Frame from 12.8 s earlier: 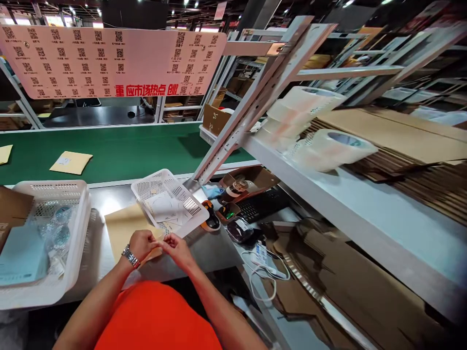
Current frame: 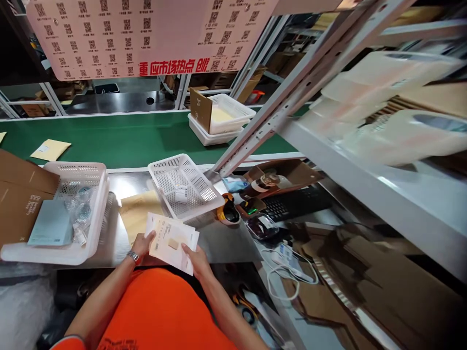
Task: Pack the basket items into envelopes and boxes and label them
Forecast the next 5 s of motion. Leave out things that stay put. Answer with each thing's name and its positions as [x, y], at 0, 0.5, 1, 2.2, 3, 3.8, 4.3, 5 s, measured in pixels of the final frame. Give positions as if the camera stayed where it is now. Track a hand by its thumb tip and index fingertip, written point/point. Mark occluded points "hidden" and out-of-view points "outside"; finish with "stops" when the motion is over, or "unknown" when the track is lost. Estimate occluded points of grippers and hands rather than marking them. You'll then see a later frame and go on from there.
stack of flat white packets: [172, 242] [166, 228] [172, 247] [175, 254] [168, 245] [163, 243] stops
left hand: [157, 230]/[154, 243] [146, 221]/[146, 225] [163, 249]/[158, 236] unknown
right hand: [180, 243]/[183, 240] [186, 240]/[187, 236] [189, 235]/[177, 237] [174, 278]/[176, 232] [175, 261]/[177, 239] [165, 258]/[169, 240] unknown

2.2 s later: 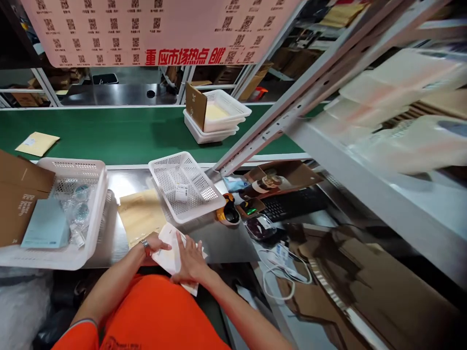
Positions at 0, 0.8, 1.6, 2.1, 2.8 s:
stack of flat white packets: [175, 255] [168, 245] [163, 243] stops
right hand: [174, 280]/[177, 232] [175, 263]/[177, 239] [165, 259]/[169, 240] unknown

